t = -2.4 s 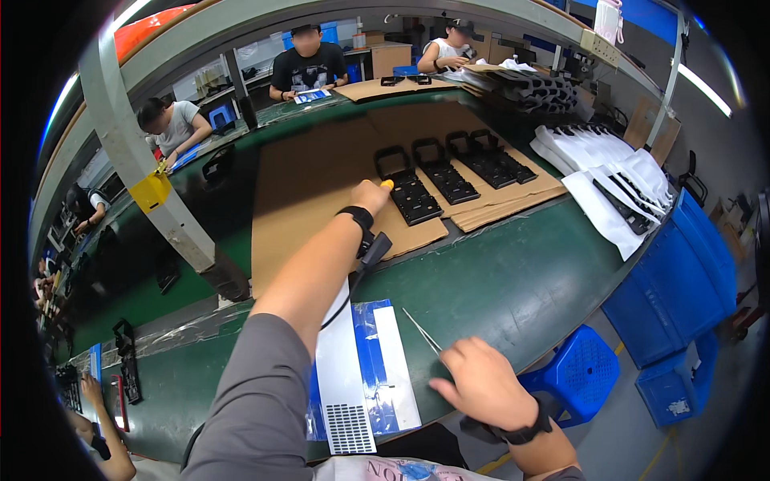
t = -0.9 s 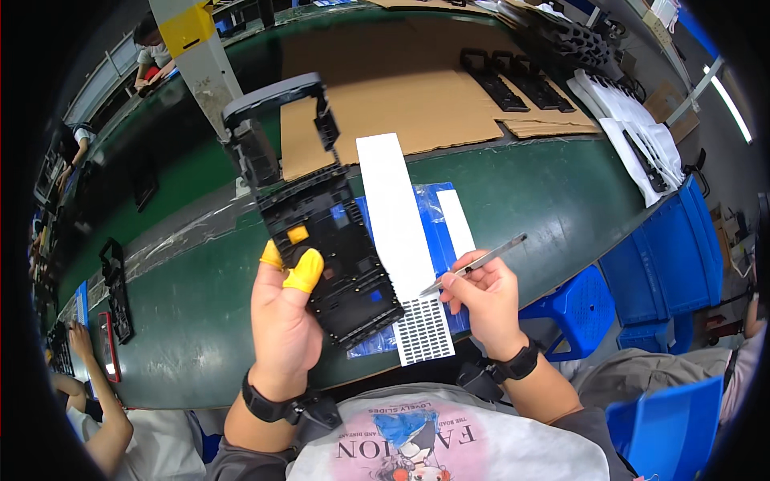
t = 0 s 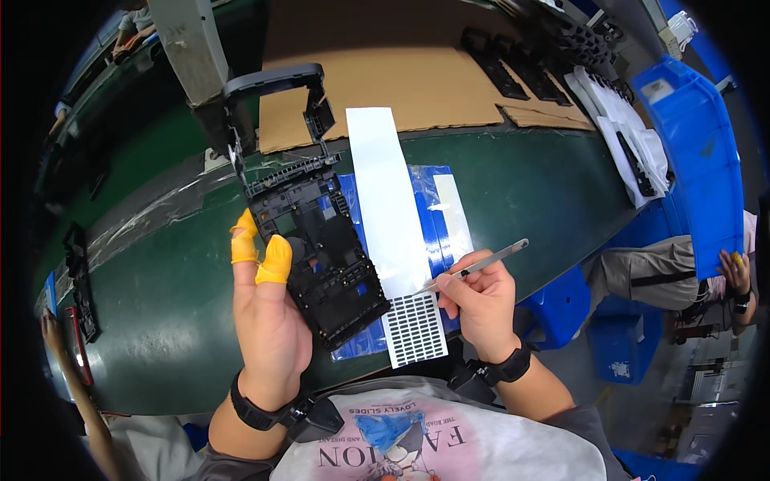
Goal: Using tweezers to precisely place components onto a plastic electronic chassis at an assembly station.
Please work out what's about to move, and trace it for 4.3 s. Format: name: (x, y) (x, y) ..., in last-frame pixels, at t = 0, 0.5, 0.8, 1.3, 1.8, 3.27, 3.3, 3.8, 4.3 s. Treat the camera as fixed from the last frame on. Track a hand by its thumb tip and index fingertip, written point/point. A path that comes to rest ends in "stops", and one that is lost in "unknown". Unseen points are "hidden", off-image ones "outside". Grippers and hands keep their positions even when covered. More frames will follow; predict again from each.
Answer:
metal tweezers: (472, 267) (487, 278) (480, 270) (476, 273) (479, 272) (429, 266) (430, 266) (489, 271) (469, 276)
black plastic chassis: (308, 222) (296, 215) (300, 218) (310, 218) (307, 222) (331, 240) (330, 239) (306, 217) (296, 218)
left hand: (278, 245)/(262, 202) (262, 249)/(247, 211) (266, 247)/(251, 210) (272, 245)/(259, 205) (274, 244)/(261, 207) (305, 245)/(306, 210) (307, 246)/(305, 208) (327, 301)/(255, 195) (258, 242)/(252, 198)
right hand: (446, 279)/(458, 269) (459, 296)/(452, 284) (455, 282)/(446, 276) (449, 276)/(455, 265) (450, 279)/(454, 264) (397, 280)/(401, 252) (396, 281)/(400, 253) (467, 273)/(471, 254) (441, 280)/(442, 266)

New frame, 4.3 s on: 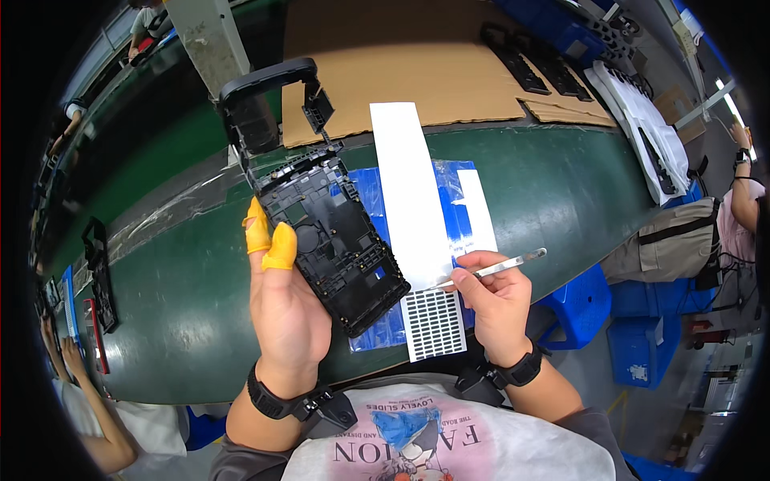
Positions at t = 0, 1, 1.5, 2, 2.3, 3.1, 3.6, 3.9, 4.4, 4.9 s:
metal tweezers: (488, 271) (439, 251) (442, 251) (450, 244) (450, 255) (448, 256) (482, 239) (547, 249) (549, 233) (550, 220)
black plastic chassis: (316, 210) (318, 243) (328, 239) (329, 237) (343, 242) (334, 244) (301, 261) (163, 238) (112, 208) (80, 185)
left hand: (278, 234)/(272, 192) (323, 245)/(324, 202) (324, 244)/(323, 205) (325, 245)/(324, 202) (337, 258)/(326, 207) (338, 261)/(328, 205) (327, 317)/(290, 232) (171, 253)/(165, 205) (150, 144)/(148, 122) unknown
right hand: (460, 275)/(462, 260) (417, 258)/(419, 229) (413, 259)/(418, 231) (431, 244)/(432, 223) (424, 261)/(424, 232) (417, 262)/(419, 237) (480, 238)/(474, 216) (539, 245)/(536, 233) (570, 239)/(559, 232) (580, 210)/(568, 200)

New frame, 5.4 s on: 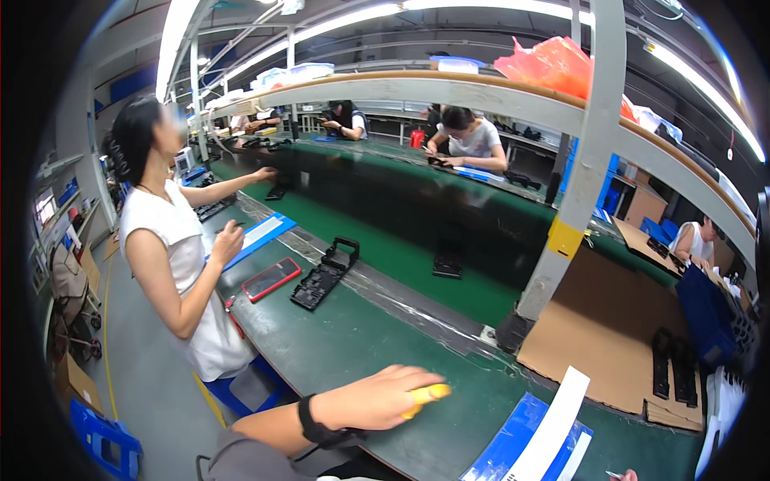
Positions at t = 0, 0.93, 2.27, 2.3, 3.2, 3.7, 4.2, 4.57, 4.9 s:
metal tweezers: (615, 475) hidden (604, 480) (606, 480) outside outside outside outside (660, 417)
left hand: (419, 404)/(444, 388) (479, 383)/(493, 369) (474, 388)/(487, 375) (475, 388)/(487, 376) (501, 437)/(514, 429) (501, 429)/(513, 419) (487, 408)/(500, 400) (485, 420)/(497, 411) (481, 420)/(494, 410)
right hand: (626, 479)/(631, 470) (615, 468)/(612, 465) (609, 475)/(608, 470) (610, 475)/(608, 470) outside outside outside outside (660, 420)/(662, 419)

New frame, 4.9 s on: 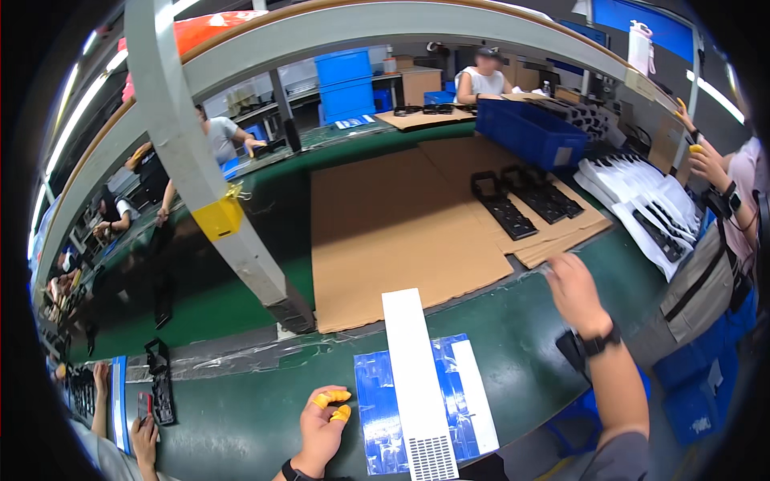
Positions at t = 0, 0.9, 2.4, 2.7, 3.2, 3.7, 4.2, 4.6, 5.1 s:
metal tweezers: (547, 268) outside (472, 433) (471, 434) (512, 418) (496, 409) (452, 436) (447, 433) (451, 429)
black plastic chassis: (504, 208) (440, 410) (362, 377) (353, 373) (395, 347) (419, 353) (406, 385) stops
left hand: (348, 410)/(348, 395) (437, 417)/(442, 398) (338, 396)/(337, 369) (334, 397)/(332, 371) (372, 392)/(358, 356) (383, 385)/(382, 364) (367, 403)/(380, 384) (366, 400)/(379, 383) (375, 407)/(378, 383)
right hand: (550, 271)/(552, 268) outside/(426, 474) (448, 438)/(450, 428) (446, 438)/(448, 429) (514, 423)/(508, 408) (496, 411)/(489, 402) (434, 439)/(442, 422) (429, 437)/(435, 421) (429, 434)/(435, 419)

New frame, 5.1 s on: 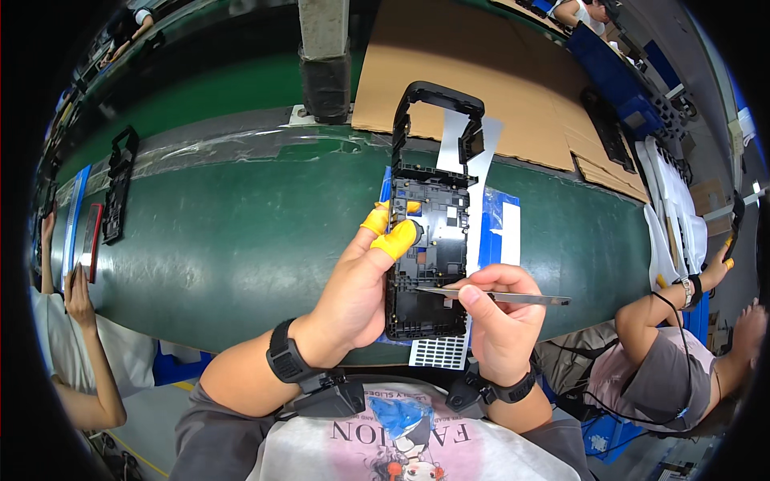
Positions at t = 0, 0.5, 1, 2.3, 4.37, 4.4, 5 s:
metal tweezers: (496, 296) (554, 304) (508, 307) (500, 280) (575, 317) (573, 320) (553, 318)
black plastic chassis: (431, 224) (422, 199) (389, 192) (435, 241) (278, 48) stops
left hand: (411, 231)/(417, 201) (409, 280)/(390, 172) (363, 194)/(372, 165) (404, 240)/(413, 212) (232, 110)/(232, 97) (242, 125)/(244, 106) (551, 111)/(535, 100)
right hand: (467, 293)/(478, 275) (540, 291)/(545, 282) (474, 305)/(478, 293) (470, 278)/(476, 259) (560, 313)/(564, 303) (559, 315)/(564, 306) (540, 296)/(548, 287)

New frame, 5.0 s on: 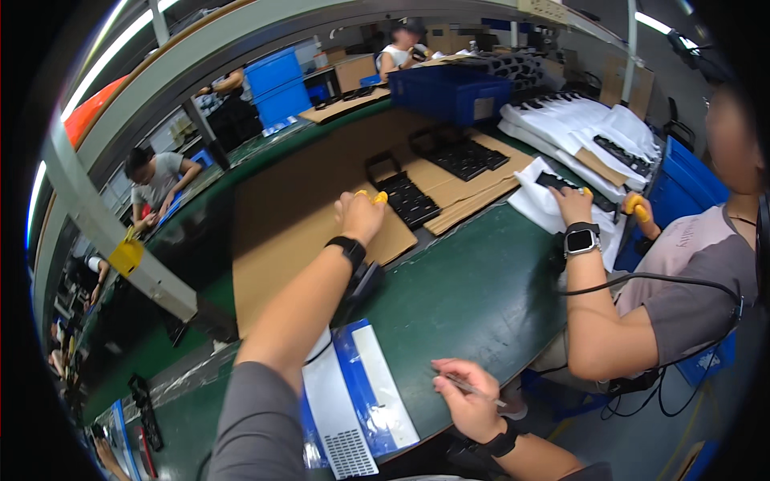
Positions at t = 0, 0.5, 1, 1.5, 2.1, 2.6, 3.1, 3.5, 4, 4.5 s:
metal tweezers: (469, 388) (478, 386) (367, 410) (372, 413) (377, 412) (320, 426) (321, 420) (321, 421) (358, 412) (388, 415)
black plastic chassis: (404, 195) (345, 268) (264, 418) (211, 381) (233, 377) (269, 400) (264, 396) (262, 396) (242, 387) (241, 385)
left hand: (381, 201)/(368, 202) (322, 281)/(330, 267) (249, 431)/(252, 414) (198, 392)/(195, 369) (227, 395)/(220, 370) (261, 406)/(265, 379) (258, 404)/(262, 377) (255, 407)/(261, 379) (263, 437)/(231, 377) (228, 396)/(226, 372)
right hand: (440, 379)/(443, 367) (450, 375)/(452, 364) (342, 419)/(342, 411) (351, 421)/(357, 414) (358, 420)/(363, 409) (307, 434)/(311, 414) (308, 425)/(315, 407) (308, 426)/(312, 408) (346, 417)/(353, 403) (362, 422)/(367, 414)

